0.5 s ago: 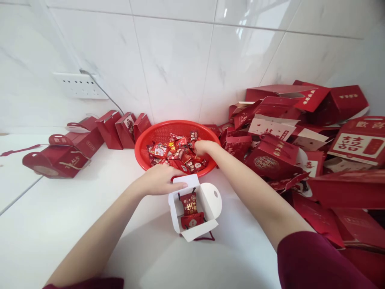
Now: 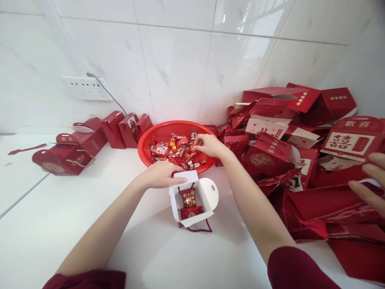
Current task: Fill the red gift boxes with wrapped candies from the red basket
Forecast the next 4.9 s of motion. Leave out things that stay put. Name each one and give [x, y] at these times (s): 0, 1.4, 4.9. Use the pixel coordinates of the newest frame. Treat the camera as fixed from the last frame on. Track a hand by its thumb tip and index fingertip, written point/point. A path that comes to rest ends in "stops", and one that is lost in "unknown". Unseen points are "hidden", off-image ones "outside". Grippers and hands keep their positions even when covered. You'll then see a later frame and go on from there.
red gift box with gold lettering and cord handles: [191, 202] [201, 220] [50, 191]
left hand: [186, 180]/[180, 181] [179, 214]/[183, 205] [136, 170]/[139, 160]
right hand: [195, 148]/[195, 147] [210, 198]/[199, 168] [258, 147]/[255, 141]

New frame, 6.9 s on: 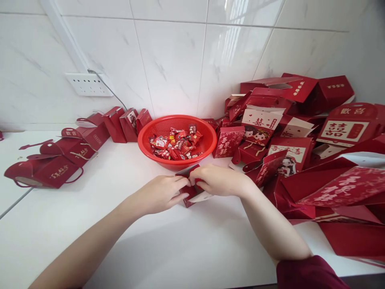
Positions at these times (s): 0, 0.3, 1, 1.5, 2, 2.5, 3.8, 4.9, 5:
red gift box with round gold emblem: [192, 187] [195, 189] [193, 192] [190, 193] [186, 192] [189, 200] [193, 187] [190, 184] [191, 183]
left hand: [187, 195]/[188, 192] [184, 197]/[190, 197] [179, 201]/[198, 203] [178, 198]/[180, 200] [176, 198]/[178, 189] [180, 207]/[178, 190] [195, 206]/[182, 163] [191, 198]/[184, 170] [191, 199]/[185, 169]
right hand: [200, 183]/[197, 189] [197, 178]/[194, 181] [211, 179]/[202, 186] [209, 185]/[202, 189] [205, 185]/[197, 188] [199, 226]/[188, 180] [194, 211]/[205, 161] [219, 173]/[215, 155] [217, 149]/[210, 145]

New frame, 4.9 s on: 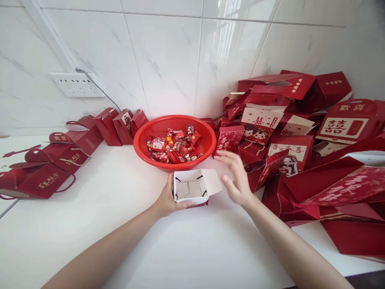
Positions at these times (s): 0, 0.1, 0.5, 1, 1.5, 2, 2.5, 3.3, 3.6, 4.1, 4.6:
red candy packet with gold characters: hidden hidden hidden hidden hidden [194, 148] [199, 155] [191, 163] [185, 187] [187, 192] [185, 192]
right hand: [223, 177]/[216, 158] [220, 151]/[211, 148] [179, 158]/[176, 164] [185, 159]/[186, 157] [170, 167]/[173, 170] [194, 152]/[191, 147] [205, 159]/[213, 168] [205, 164]/[206, 166] [199, 182]/[195, 187] [192, 193]/[193, 197] [195, 174]/[188, 181]

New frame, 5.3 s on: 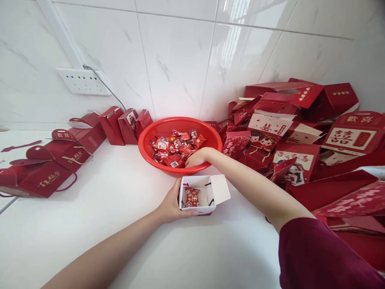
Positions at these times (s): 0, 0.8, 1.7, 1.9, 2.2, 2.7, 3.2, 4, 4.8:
red candy packet with round white label: hidden [193, 148] [199, 143] [200, 153] [200, 154] [200, 164] [194, 201] stops
right hand: [185, 173]/[187, 173] [191, 153]/[185, 145] [201, 144]/[196, 136] [205, 149]/[196, 145] [207, 149]/[197, 146] [208, 158]/[206, 161] [208, 208]/[212, 208] [192, 151]/[191, 149] [197, 146]/[194, 141]

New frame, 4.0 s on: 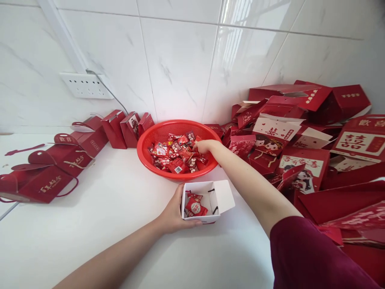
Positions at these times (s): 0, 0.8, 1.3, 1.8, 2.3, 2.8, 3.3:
red gift box with round gold emblem: [200, 202] [201, 203] [202, 202] [203, 202] [203, 203] [206, 212] [209, 219]
small red wrapped candy: hidden [196, 147] [213, 182] [215, 184] [210, 204] hidden hidden
left hand: [201, 225]/[195, 184] [201, 225]/[195, 184] [204, 223]/[199, 184] [204, 223]/[199, 185] [202, 227]/[196, 183] [183, 216]/[184, 189] [192, 223]/[191, 195]
right hand: [195, 154]/[194, 152] [200, 150]/[197, 145] [222, 190]/[218, 182] [221, 193]/[219, 186] [231, 177]/[223, 176] [234, 223]/[223, 186] [235, 235]/[220, 204]

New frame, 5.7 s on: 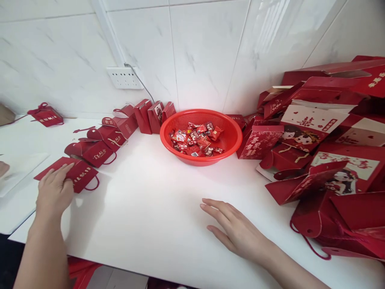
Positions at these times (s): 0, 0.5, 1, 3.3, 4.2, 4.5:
red gift box with round gold emblem: [69, 174] [72, 169] [70, 167] [106, 173] stops
red gift box with pink floral pattern: hidden hidden hidden [295, 162] [219, 192] [213, 194]
left hand: [72, 174]/[72, 164] [78, 169]/[74, 162] [89, 171]/[72, 155] [206, 176]/[215, 178] [210, 178]/[220, 170] [207, 177]/[213, 185]
right hand: [213, 227]/[201, 208] [213, 225]/[202, 208] [212, 224]/[200, 209] outside unknown

